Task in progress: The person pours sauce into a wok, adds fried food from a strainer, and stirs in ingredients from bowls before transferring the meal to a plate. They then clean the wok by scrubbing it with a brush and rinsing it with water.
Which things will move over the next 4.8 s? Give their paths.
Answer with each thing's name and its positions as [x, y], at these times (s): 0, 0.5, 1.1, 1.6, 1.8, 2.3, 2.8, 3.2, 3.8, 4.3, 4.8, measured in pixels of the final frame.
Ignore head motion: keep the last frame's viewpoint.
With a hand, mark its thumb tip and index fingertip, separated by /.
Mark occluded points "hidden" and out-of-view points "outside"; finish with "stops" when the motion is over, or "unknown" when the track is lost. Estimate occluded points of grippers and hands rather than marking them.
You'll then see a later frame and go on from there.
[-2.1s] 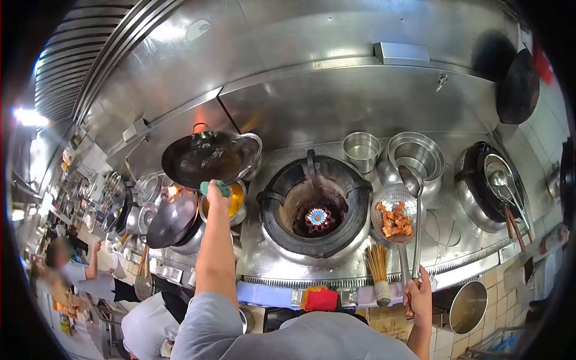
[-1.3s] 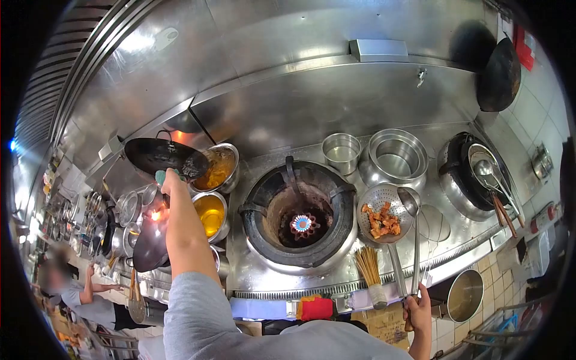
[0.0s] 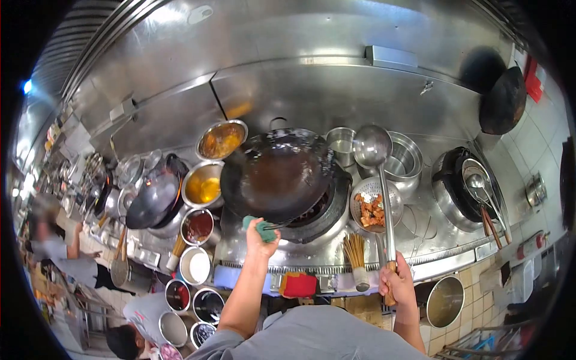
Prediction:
black wok: [278, 175] [293, 195] stops
long steel ladle with wooden handle: [383, 189] [330, 193] [211, 262] [210, 239] [209, 243] [200, 254] [201, 253] [241, 244] [316, 233] [309, 221] [303, 232]
green cloth: [261, 229] [283, 248] [268, 334] [271, 349] [267, 344] [271, 345] [262, 332] [277, 297] [305, 288] [297, 289] [297, 289]
left hand: [260, 218]/[262, 220] [281, 237]/[288, 242] [271, 341]/[261, 333] [274, 356]/[265, 352] [273, 354]/[262, 347] [275, 352]/[261, 344] [270, 337]/[269, 334] [280, 299]/[279, 290] [304, 288]/[301, 270] [297, 250]/[294, 247] [293, 262]/[291, 254]
right hand: [384, 271]/[386, 253] [359, 280]/[359, 264] [271, 316]/[268, 301] [250, 283]/[253, 264] [245, 283]/[245, 264] [220, 270]/[221, 271] [224, 270]/[219, 272] [278, 283]/[263, 276] [330, 264]/[327, 261] [315, 266]/[318, 258] [335, 262]/[343, 246]

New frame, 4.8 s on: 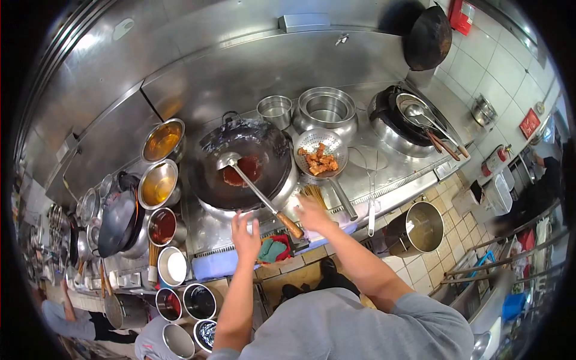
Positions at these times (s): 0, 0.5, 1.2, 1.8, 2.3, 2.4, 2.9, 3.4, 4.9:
long steel ladle with wooden handle: [254, 188] [250, 180] [235, 184] [240, 182] [261, 186] [261, 187] stops
perforated steel strainer: [321, 154] [322, 155] [267, 135] [281, 105] [319, 155] [319, 155] [315, 153] stops
fried meat pieces: [318, 160] [320, 161] [270, 142] [237, 173] stops
small steel bowl: hidden hidden hidden hidden hidden hidden outside outside [209, 172]
left hand: [254, 221]/[250, 214] [275, 210]/[280, 213] [249, 212]/[255, 214] [258, 213]/[265, 215] [286, 220]/[298, 221] [281, 223]/[296, 223] [314, 290]/[312, 291] [314, 279]/[311, 281] [214, 184]/[212, 179]
right hand: [295, 209]/[297, 193] [338, 190]/[340, 194] [294, 186]/[296, 180] [312, 171]/[314, 156] [342, 190]/[342, 193] [341, 191]/[340, 194] [367, 272]/[364, 274] outside [350, 296]/[351, 291]

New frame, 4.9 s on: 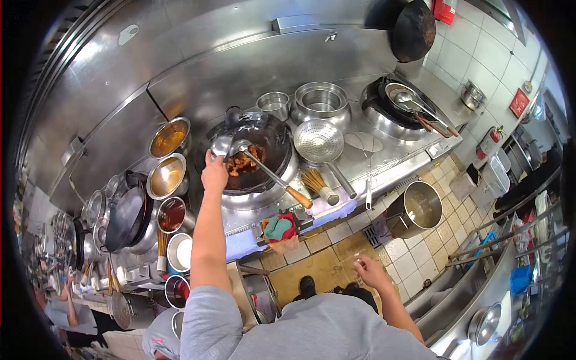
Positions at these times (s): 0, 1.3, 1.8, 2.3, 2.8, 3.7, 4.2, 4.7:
small steel bowl: [221, 147] outside outside stops
left hand: [223, 165]/[221, 161] [430, 358]/outside outside [377, 326]/[381, 323] outside outside outside [338, 354]/[340, 355]
right hand: [356, 264]/[356, 260] [284, 343]/[281, 342] outside outside outside outside [247, 354]/[251, 358] [224, 224]/[221, 225]

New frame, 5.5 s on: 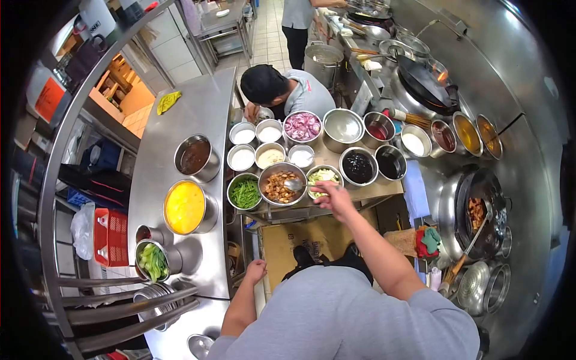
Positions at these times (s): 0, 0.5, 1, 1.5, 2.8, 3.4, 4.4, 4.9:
long steel ladle with wooden handle: [473, 240] [473, 240] [473, 240] [473, 240] [482, 232] [506, 251] [516, 284] [532, 258]
green cloth: [431, 239] [431, 239] [431, 239] [433, 246] [436, 229] [371, 236] [375, 229] [403, 212]
left hand: [266, 262]/[266, 264] [288, 272]/[285, 273] [431, 248]/[444, 233] [425, 247]/[439, 238] [439, 233]/[439, 229] [371, 242]/[371, 237] [375, 238]/[371, 232] [405, 216]/[406, 213]
right hand: [326, 182]/[317, 183] [369, 244]/[364, 238] [380, 270]/[378, 270] [386, 269]/[387, 268] [461, 261]/[467, 261] [504, 258]/[502, 256] [519, 289]/[518, 292] [515, 269]/[516, 269]

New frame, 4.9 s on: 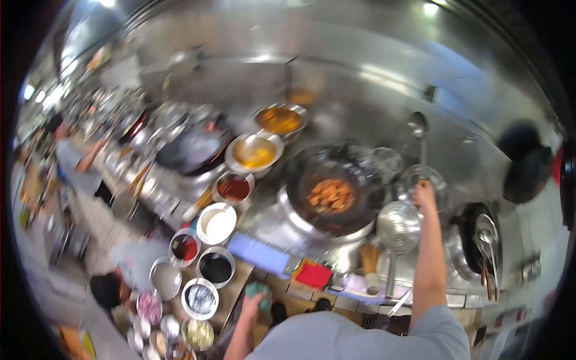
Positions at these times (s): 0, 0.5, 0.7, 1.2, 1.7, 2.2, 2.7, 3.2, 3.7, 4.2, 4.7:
long steel ladle with wooden handle: [423, 151] [268, 225] [237, 240] [234, 241] [230, 242] [231, 249] [231, 248] [233, 242] [349, 207] [388, 173] [354, 219]
green cloth: [259, 294] [208, 252] [211, 250] [211, 251] [212, 252] [212, 252] [213, 252] [213, 267] [294, 277] [305, 292] [289, 286]
left hand: [264, 295]/[264, 290] [213, 248]/[214, 246] [216, 246]/[217, 244] [217, 248]/[217, 246] [217, 247]/[219, 246] [217, 247]/[219, 246] [218, 248]/[220, 246] [215, 262]/[222, 258] [296, 278]/[303, 272] [310, 288]/[315, 287] [295, 286]/[297, 281]
right hand: [417, 185]/[417, 183] [302, 293]/[299, 276] [278, 291]/[274, 270] [264, 293]/[263, 272] [261, 293]/[259, 272] [265, 297]/[263, 277] [263, 298]/[262, 277] [279, 288]/[269, 279] [361, 283]/[368, 260] [394, 269]/[404, 243] [359, 273]/[367, 257]

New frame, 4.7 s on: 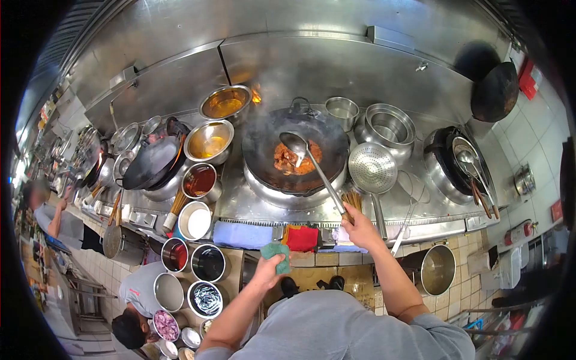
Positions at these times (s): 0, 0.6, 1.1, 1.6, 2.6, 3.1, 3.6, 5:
black wok: [295, 151] [295, 151] [294, 149] [294, 147] [296, 168] [295, 153] [296, 158] [297, 148]
long steel ladle with wooden handle: [320, 171] [337, 171] [329, 178] [322, 178] [314, 170] [320, 186] [316, 191] [327, 178]
green cloth: [276, 256] [269, 227] [287, 195] [290, 195] [297, 227] [295, 201] [293, 205] [292, 193]
fried meat pieces: [295, 158] [291, 166] [293, 170] [293, 168] [292, 123] [294, 160] [295, 151] [293, 149]
left hand: [283, 255]/[284, 249] [273, 222]/[276, 217] [289, 183]/[291, 189] [292, 182]/[295, 189] [300, 216]/[302, 219] [298, 192]/[302, 197] [297, 196]/[300, 200] [296, 186]/[298, 188]
right hand: [341, 222]/[344, 204] [357, 218]/[357, 201] [358, 219]/[355, 201] [351, 230]/[351, 210] [353, 216]/[349, 197] [363, 226]/[356, 211] [366, 239]/[360, 220] [358, 226]/[356, 207]

